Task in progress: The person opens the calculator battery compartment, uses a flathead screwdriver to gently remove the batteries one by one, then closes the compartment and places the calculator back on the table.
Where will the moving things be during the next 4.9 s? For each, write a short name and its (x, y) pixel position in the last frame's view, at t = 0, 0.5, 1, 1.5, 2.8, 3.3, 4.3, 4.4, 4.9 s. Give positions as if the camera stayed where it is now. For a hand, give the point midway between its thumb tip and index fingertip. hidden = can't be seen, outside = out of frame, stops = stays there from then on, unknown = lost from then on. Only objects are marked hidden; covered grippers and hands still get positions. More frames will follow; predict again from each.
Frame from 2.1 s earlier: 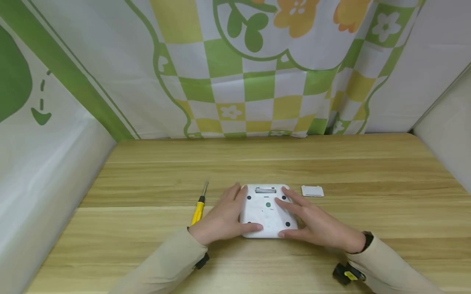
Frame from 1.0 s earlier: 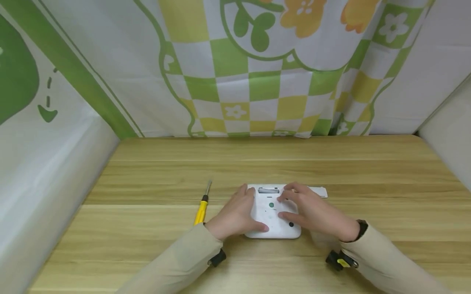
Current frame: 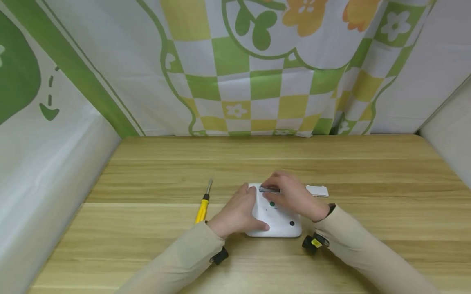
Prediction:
gray cylindrical battery: (269, 189) (264, 189) (269, 189) (273, 189) (315, 194) (318, 200) (326, 207) stops
right hand: (256, 190) (254, 189) (255, 188) (260, 188) (296, 195) (304, 201) (312, 206) stops

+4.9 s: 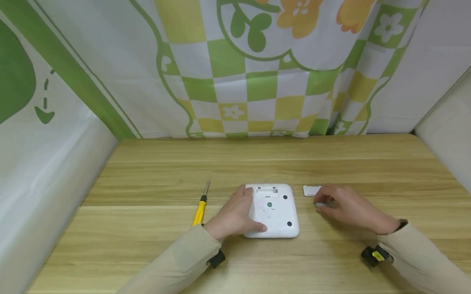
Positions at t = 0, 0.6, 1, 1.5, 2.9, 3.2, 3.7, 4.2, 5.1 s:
white battery cover: (312, 190) (312, 190) (310, 191) (309, 191) (305, 189) (303, 188) (295, 186) (281, 186) (264, 193)
right hand: (308, 204) (307, 201) (307, 200) (303, 193) (299, 190) (296, 189) (288, 187) (276, 188) (259, 194)

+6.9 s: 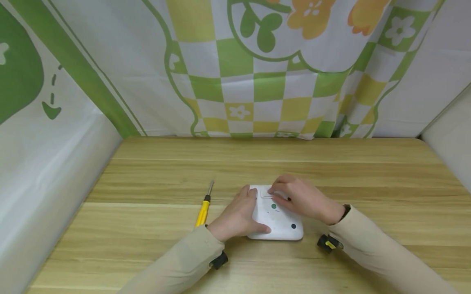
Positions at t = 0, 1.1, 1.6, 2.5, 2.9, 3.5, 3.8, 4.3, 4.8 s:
left hand: (255, 207) (256, 206) (256, 207) (251, 201) (251, 200) (240, 194) (241, 194) (244, 191) (251, 190)
right hand: (264, 195) (268, 202) (271, 206) (274, 207) (272, 207) (273, 204) (272, 202) (273, 195) (273, 192)

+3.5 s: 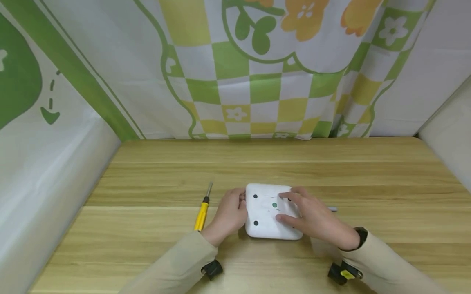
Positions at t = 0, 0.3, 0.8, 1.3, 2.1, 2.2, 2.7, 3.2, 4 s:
white calculator: (273, 212) (274, 211) (276, 210) (275, 207) (272, 203) (271, 203) (268, 202) (266, 202) (276, 207)
left hand: (238, 195) (239, 195) (242, 192) (249, 191) (254, 188) (254, 187) (256, 182) (258, 185) (259, 196)
right hand: (271, 205) (270, 202) (271, 196) (270, 193) (269, 190) (269, 189) (265, 189) (265, 187) (276, 183)

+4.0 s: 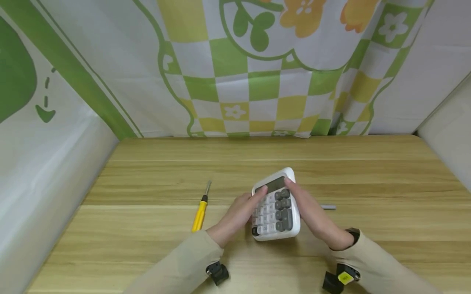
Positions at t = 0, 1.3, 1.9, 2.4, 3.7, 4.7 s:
left hand: (258, 195) (239, 189) (237, 188) (241, 194) (242, 199) unknown
right hand: (275, 182) (283, 184) (277, 200) stops

